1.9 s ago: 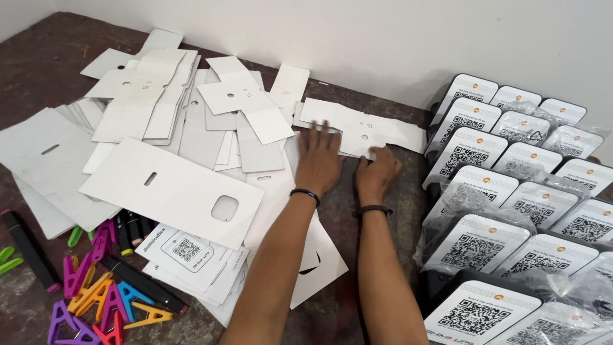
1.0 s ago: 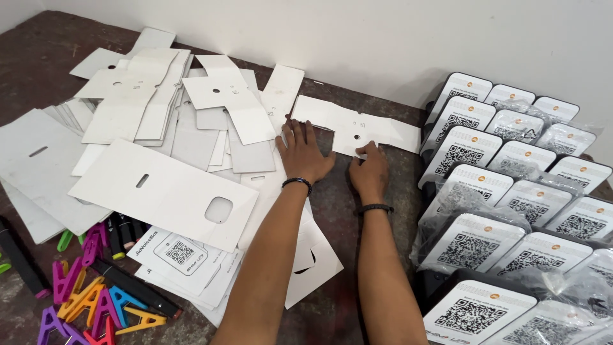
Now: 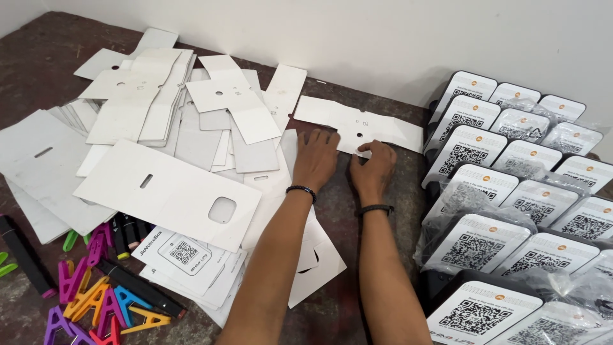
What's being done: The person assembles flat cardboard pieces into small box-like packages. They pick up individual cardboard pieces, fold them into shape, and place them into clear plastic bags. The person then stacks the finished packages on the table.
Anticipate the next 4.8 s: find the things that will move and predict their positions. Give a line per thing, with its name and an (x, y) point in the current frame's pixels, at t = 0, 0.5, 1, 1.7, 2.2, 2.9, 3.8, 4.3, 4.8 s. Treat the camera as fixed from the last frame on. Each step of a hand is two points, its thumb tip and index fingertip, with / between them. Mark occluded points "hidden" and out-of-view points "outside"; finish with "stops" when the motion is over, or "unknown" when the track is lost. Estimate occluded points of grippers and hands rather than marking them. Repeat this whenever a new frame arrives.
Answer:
bunch of white T-shaped cardboard pieces: (236, 95) (236, 95) (230, 98) (211, 123) (308, 146) (284, 157) (277, 159) (263, 168) (267, 166)
left hand: (334, 152)/(336, 142) (334, 161)/(333, 153) (242, 154)/(236, 136) (256, 168)/(207, 147) (301, 226)/(288, 177) (247, 189)/(247, 167) (240, 190)/(242, 164) (239, 184)/(247, 171) (232, 183)/(243, 171)
right hand: (356, 157)/(362, 151) (361, 155)/(364, 153) (246, 154)/(270, 130) (256, 206)/(258, 186) (299, 199)/(306, 183) (306, 201)/(318, 170) (341, 183)/(356, 159) (300, 206)/(306, 173) (312, 201)/(321, 169)

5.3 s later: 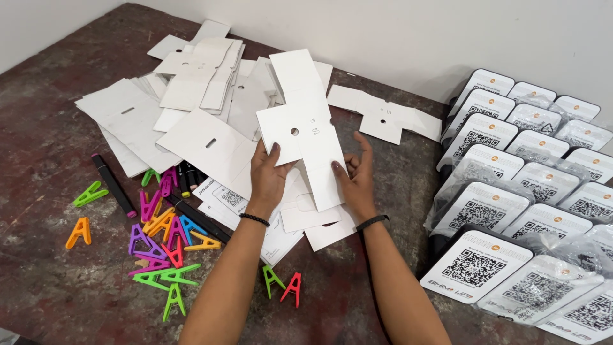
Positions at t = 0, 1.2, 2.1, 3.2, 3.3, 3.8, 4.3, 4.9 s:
bunch of white T-shaped cardboard pieces: (308, 128) (323, 127) (318, 126) (383, 106) (383, 103) (378, 107) stops
left hand: (277, 144)/(281, 129) (289, 153)/(285, 138) (294, 159)/(288, 139) (370, 121)/(355, 106) (369, 123)/(357, 106) (370, 129)/(356, 107) (374, 142)/(356, 111) (373, 141)/(357, 105)
right hand: (333, 164)/(355, 137) (380, 152)/(394, 145) (375, 155)/(394, 136) (416, 121)/(417, 117) (413, 119)/(413, 117) (411, 119)/(409, 119) (410, 125)/(425, 128) (427, 128)/(420, 130)

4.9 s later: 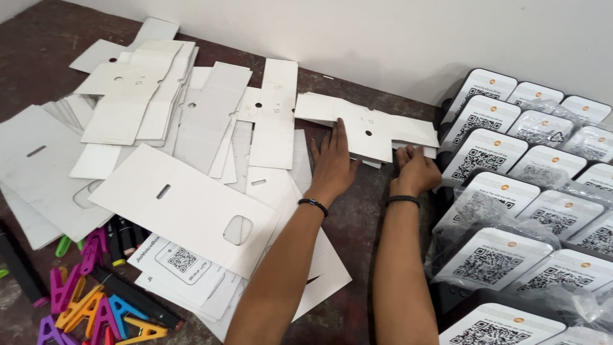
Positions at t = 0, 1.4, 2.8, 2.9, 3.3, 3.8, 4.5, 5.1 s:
bunch of greyish T-shaped cardboard pieces: (212, 110) (212, 110) (212, 110) (212, 110) (212, 110) (194, 108) (186, 59) (240, 181)
white T-shaped cardboard piece: (274, 110) (274, 110) (274, 110) (274, 110) (274, 110) (239, 118) (264, 126) (259, 208)
long rectangular cardboard with slot and window: (185, 208) (185, 208) (185, 208) (185, 208) (185, 208) (185, 208) (155, 173) (171, 216)
left hand: (359, 162)/(338, 120) (338, 152)/(328, 121) (339, 155)/(339, 136) (338, 150)/(335, 129) (265, 120)/(250, 102) (227, 148)/(186, 125) (167, 68)/(163, 73) (246, 195)/(247, 185)
right hand: (422, 145)/(413, 147) (347, 162)/(362, 136) (345, 156)/(363, 135) (346, 154)/(365, 134) (278, 173)/(285, 134) (244, 175)/(271, 158) (315, 127)/(307, 115) (304, 224)/(297, 210)

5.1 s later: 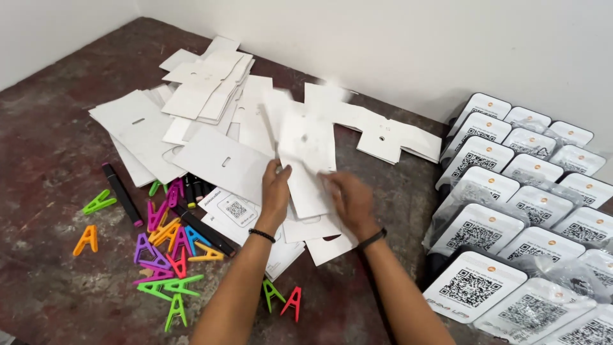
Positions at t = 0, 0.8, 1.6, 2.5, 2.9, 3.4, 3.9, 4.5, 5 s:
bunch of greyish T-shaped cardboard pieces: (292, 144) (309, 154) (338, 163) (336, 166) (334, 166) (329, 163) (331, 161) (309, 144) (330, 130)
white T-shaped cardboard piece: (314, 144) (349, 144) (343, 165) (335, 167) (333, 167) (329, 164) (330, 162) (309, 145) (329, 131)
left hand: (289, 165)/(289, 159) (294, 188)/(308, 157) (321, 185)/(326, 182) (310, 171)/(316, 178) (297, 164)/(303, 162) (281, 160)/(296, 163) (293, 165)/(300, 163) (275, 159)/(284, 160) (307, 168)/(293, 152)
right hand: (332, 186)/(327, 174) (360, 175)/(364, 161) (342, 180)/(347, 169) (330, 185)/(345, 174) (329, 186)/(344, 175) (332, 191)/(339, 169) (350, 186)/(346, 173) (350, 189)/(345, 170) (381, 174)/(387, 163)

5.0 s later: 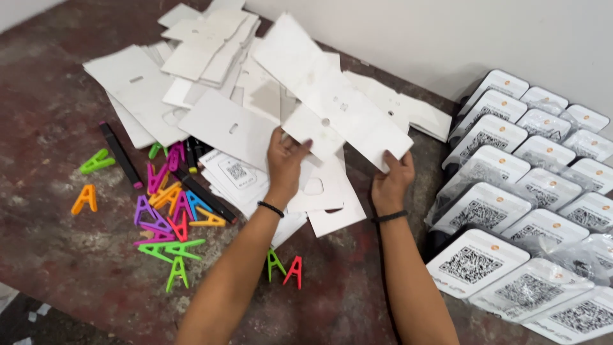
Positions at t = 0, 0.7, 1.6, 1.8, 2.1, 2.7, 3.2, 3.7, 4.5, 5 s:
bunch of greyish T-shaped cardboard pieces: (336, 103) (400, 92) (390, 98) (387, 100) (387, 99) (387, 101) (388, 100) (385, 96) (390, 110) (390, 110)
white T-shaped cardboard piece: (336, 103) (400, 92) (390, 98) (387, 100) (387, 99) (387, 101) (388, 100) (385, 96) (390, 110) (390, 110)
white T-shaped cardboard piece: (319, 89) (319, 89) (319, 89) (319, 89) (319, 89) (319, 89) (319, 89) (319, 89) (303, 94) (303, 109)
left hand: (310, 142)/(296, 125) (383, 130)/(370, 111) (369, 130)/(355, 111) (370, 129)/(356, 110) (371, 130)/(357, 112) (369, 130)/(355, 112) (368, 134)/(357, 112) (359, 129)/(363, 105) (267, 126)/(242, 103) (254, 122)/(244, 102)
right hand: (386, 154)/(393, 143) (418, 121)/(414, 117) (408, 116)/(405, 115) (404, 118)/(403, 126) (401, 119)/(406, 128) (398, 126)/(407, 129) (393, 126)/(399, 122) (373, 116)/(378, 111) (307, 123)/(316, 108) (311, 139)/(318, 130)

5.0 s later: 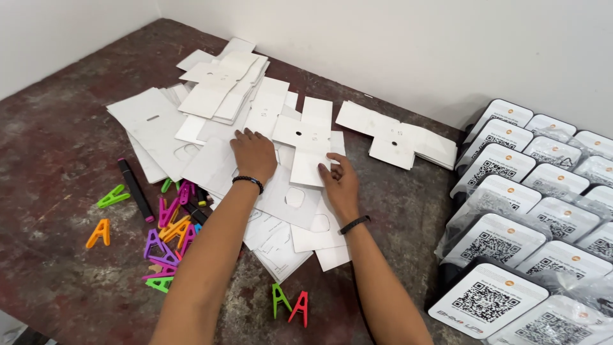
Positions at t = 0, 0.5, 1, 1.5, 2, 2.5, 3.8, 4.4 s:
white T-shaped cardboard piece: (311, 137) (314, 138) (314, 138) (314, 138) (310, 141) (307, 138) (356, 130) (326, 142)
several white T-shaped cardboard pieces: (265, 110) (265, 110) (265, 110) (265, 110) (282, 67) (283, 65) (292, 151) (288, 157)
long rectangular cardboard with slot and window: (254, 182) (254, 182) (254, 182) (254, 182) (201, 108) (210, 192) stops
left hand: (264, 151)/(254, 132) (270, 152)/(264, 137) (270, 153)/(266, 135) (277, 150)/(275, 133) (249, 64)/(252, 63) (256, 84)/(257, 67) (293, 168)/(305, 157) (293, 173)/(314, 170)
right hand: (319, 167)/(326, 157) (354, 134)/(375, 98) (365, 136)/(365, 106) (321, 136)/(342, 129) (296, 174)/(335, 144) (303, 172)/(332, 156) (358, 178)/(358, 159) (339, 184)/(346, 163)

